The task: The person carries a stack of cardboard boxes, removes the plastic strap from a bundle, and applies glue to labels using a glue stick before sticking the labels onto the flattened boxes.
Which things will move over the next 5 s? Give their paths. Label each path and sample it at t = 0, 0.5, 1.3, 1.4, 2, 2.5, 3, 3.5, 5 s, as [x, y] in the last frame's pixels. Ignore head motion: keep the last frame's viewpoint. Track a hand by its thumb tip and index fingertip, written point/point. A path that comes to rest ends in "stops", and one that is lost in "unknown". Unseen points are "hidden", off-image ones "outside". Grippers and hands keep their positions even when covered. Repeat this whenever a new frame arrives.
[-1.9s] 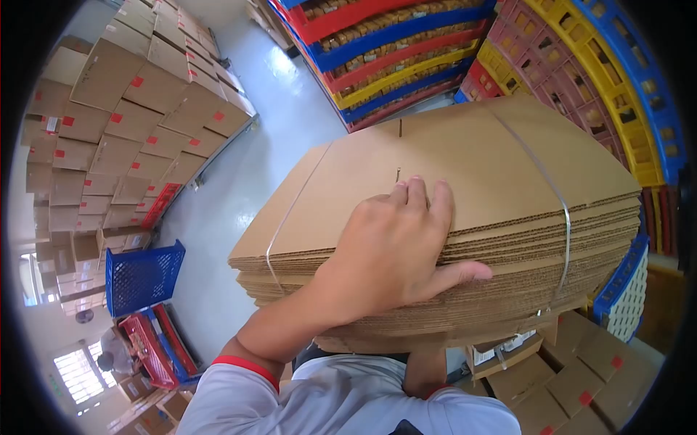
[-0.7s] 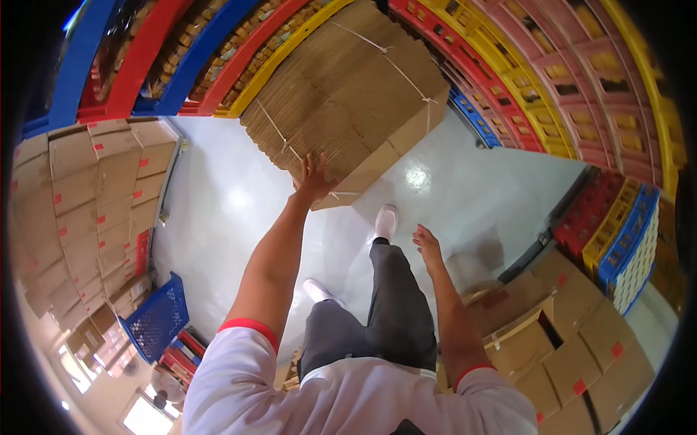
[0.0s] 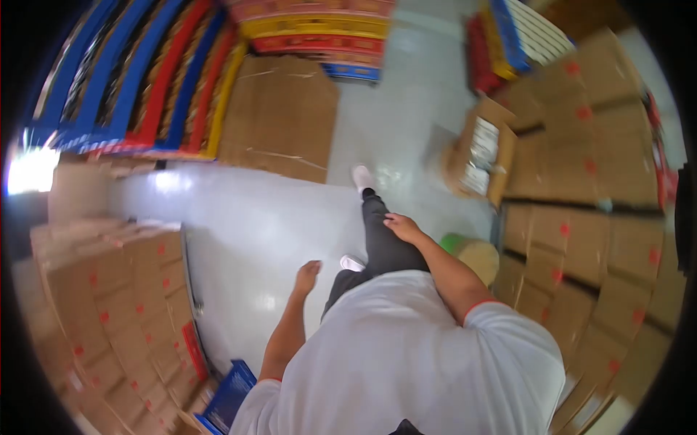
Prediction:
left hand: [318, 263]/[320, 263] [321, 303]/[319, 298] [410, 288]/[406, 284] [411, 287]/[408, 283] [404, 315]/[402, 309] [403, 320]/[403, 314] [411, 306]/[411, 301] [439, 289]/[435, 284] [404, 265]/[394, 262]
right hand: [384, 221]/[386, 216] [439, 263]/[440, 260] [465, 226]/[464, 221] [460, 223]/[458, 217] [452, 244]/[451, 233] [441, 290]/[434, 278] [434, 283]/[427, 275] [425, 252]/[421, 247] [419, 256]/[404, 250]

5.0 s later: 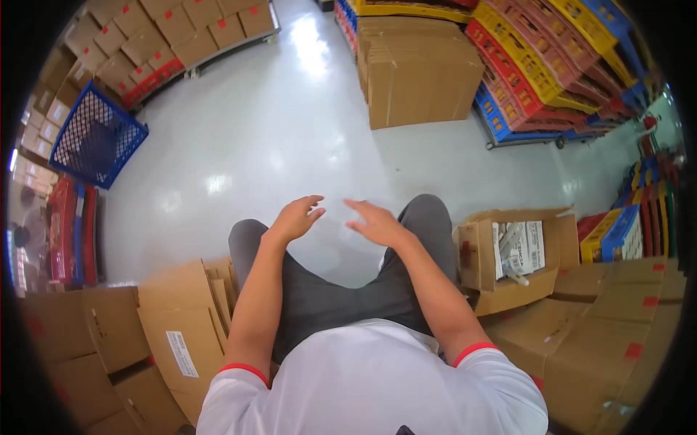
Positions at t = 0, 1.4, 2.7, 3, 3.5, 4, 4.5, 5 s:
bundle of flattened cardboard boxes: [420, 83] [421, 78] [417, 89] [385, 115] [347, 172] [339, 178] [299, 184] [302, 172]
white plastic strap: [392, 71] [387, 60] [388, 71] [360, 127] [303, 231] [331, 251] [376, 158] [365, 124]
white plastic strap: hidden hidden [453, 54] [438, 73] [401, 123] [364, 114] [235, 182] [238, 181]
left hand: [323, 210]/[321, 199] [329, 162]/[327, 148] [322, 156]/[320, 142] [330, 142]/[326, 123] [322, 180]/[308, 177] [322, 194]/[308, 191] [341, 206]/[336, 212] [231, 180]/[215, 166]
right hand: [348, 225]/[348, 200] [377, 53]/[385, 51] [381, 74]/[390, 81] [366, 139]/[368, 144] [332, 228]/[337, 228] [353, 190]/[379, 189] [311, 168]/[314, 143] [340, 142]/[347, 122]

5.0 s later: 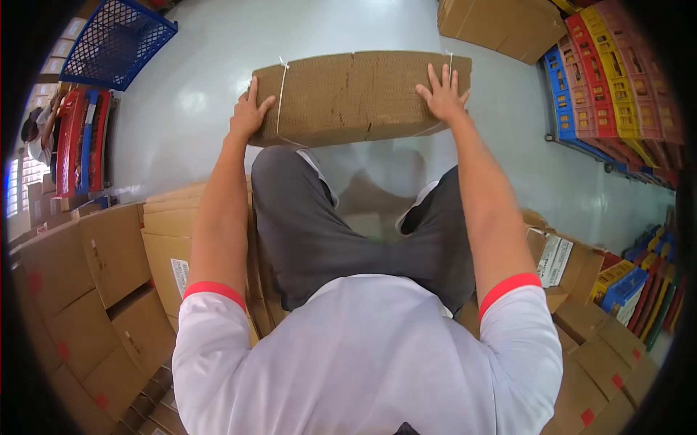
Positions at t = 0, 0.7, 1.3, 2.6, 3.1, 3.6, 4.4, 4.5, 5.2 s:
bundle of flattened cardboard boxes: [355, 98] [364, 98] [374, 107] [389, 109] [392, 111] [401, 108] [373, 104] [357, 101] [366, 102]
white plastic strap: [450, 74] [452, 85] [451, 114] [442, 192] [467, 147] [440, 188] [484, 120] [467, 73] [463, 74]
white plastic strap: [281, 98] [282, 90] [290, 92] [302, 89] [302, 95] [325, 85] [291, 94] [285, 92] [304, 96]
left hand: [274, 96]/[255, 76] [273, 93]/[256, 73] [373, 87]/[366, 59] [438, 81]/[415, 76] [440, 97]/[429, 71] [470, 102]/[466, 101] [469, 109]/[472, 90] [433, 90]/[440, 64] [273, 98]/[262, 91]
right hand: [418, 85]/[431, 65] [433, 108]/[439, 86] [451, 110]/[453, 114] [452, 214]/[451, 218] [474, 169]/[460, 175] [455, 218]/[443, 227] [483, 109]/[476, 115] [447, 72]/[443, 78] [434, 66]/[440, 72]

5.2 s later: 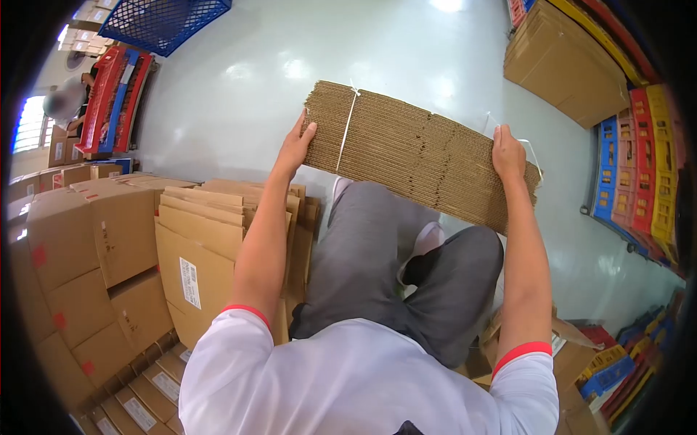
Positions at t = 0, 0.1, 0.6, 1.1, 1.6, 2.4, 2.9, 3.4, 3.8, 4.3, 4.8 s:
bundle of flattened cardboard boxes: [414, 152] [417, 149] [426, 155] [431, 158] [433, 158] [424, 152] [414, 149] [405, 141] [423, 138] [432, 137] [442, 134]
white plastic strap: [525, 145] [526, 154] [503, 137] [506, 138] [510, 139] [502, 130] [489, 123] [469, 107] [480, 111] hidden hidden
white plastic strap: [347, 128] [351, 127] [355, 113] [344, 121] [322, 125] [313, 174] [303, 183] [305, 134] [317, 106] [326, 134] [283, 104]
left hand: [313, 123]/[303, 109] [321, 123]/[306, 107] [355, 119]/[344, 115] [343, 84]/[342, 80] [316, 85]/[324, 85] [306, 170]/[308, 170] [307, 196]/[309, 195] [294, 143]/[299, 134] [316, 123]/[331, 118] [307, 131]/[312, 132] [244, 101]/[238, 98]
right hand: [497, 127]/[501, 135] [486, 117]/[488, 122] [445, 107]/[446, 114] [447, 108]/[449, 116] [448, 107]/[448, 115] [441, 103]/[445, 110] [437, 100]/[443, 108] [394, 84]/[402, 89] [412, 79]/[419, 90] [395, 79]/[417, 101] [424, 81]/[438, 100]

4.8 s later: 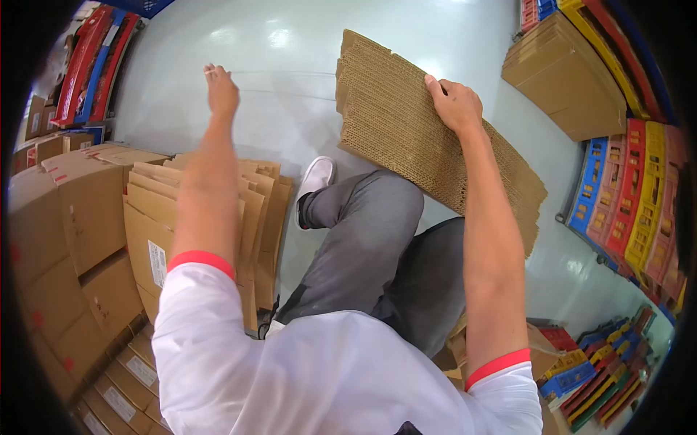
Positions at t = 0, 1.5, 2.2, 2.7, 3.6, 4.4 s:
bundle of flattened cardboard boxes: [436, 133] [442, 166] [444, 164] [427, 153] [415, 160] [415, 160]
white plastic strap: hidden hidden [524, 232] [537, 231] [481, 253] [336, 377]
white plastic strap: [267, 78] [370, 85] [425, 103] [413, 95] [375, 242] [330, 381]
left hand: [224, 73]/[218, 69] [402, 86]/[389, 86] [438, 112]/[422, 109] [422, 102]/[408, 102] [345, 289]/[350, 294] [276, 370]/[285, 369]
right hand: [428, 76]/[437, 98] [533, 204]/[533, 204] [524, 249]/[516, 239] [541, 252]/[535, 243] [357, 298]/[353, 287] [339, 393]/[376, 397]

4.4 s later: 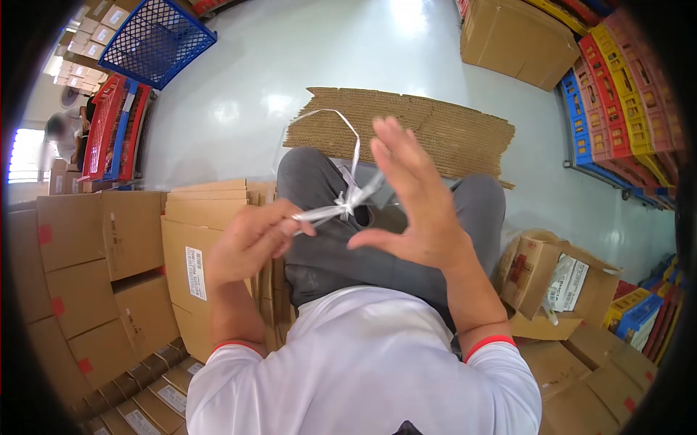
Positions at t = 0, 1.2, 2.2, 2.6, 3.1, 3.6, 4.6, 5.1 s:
white plastic strap: [346, 196] [421, 180] [419, 180] [393, 167] [414, 208] [411, 188] [439, 207] [431, 195]
white plastic strap: [342, 204] [415, 183] [415, 194] [393, 167] [414, 208] [411, 188] [439, 207] [431, 195]
left hand: [293, 221]/[304, 231] [215, 126]/[224, 144] [311, 173]/[308, 198] [389, 156]/[396, 167] [400, 187]/[384, 207] [341, 149]/[382, 163] [406, 223]/[400, 215] [389, 178]/[399, 175]
right hand: [355, 227]/[370, 148] [524, 164]/[515, 171] [513, 171]/[502, 191] [405, 208]/[411, 203] [426, 225]/[432, 216] [416, 233]/[433, 228] [478, 192]/[484, 188] [459, 202]/[470, 199]

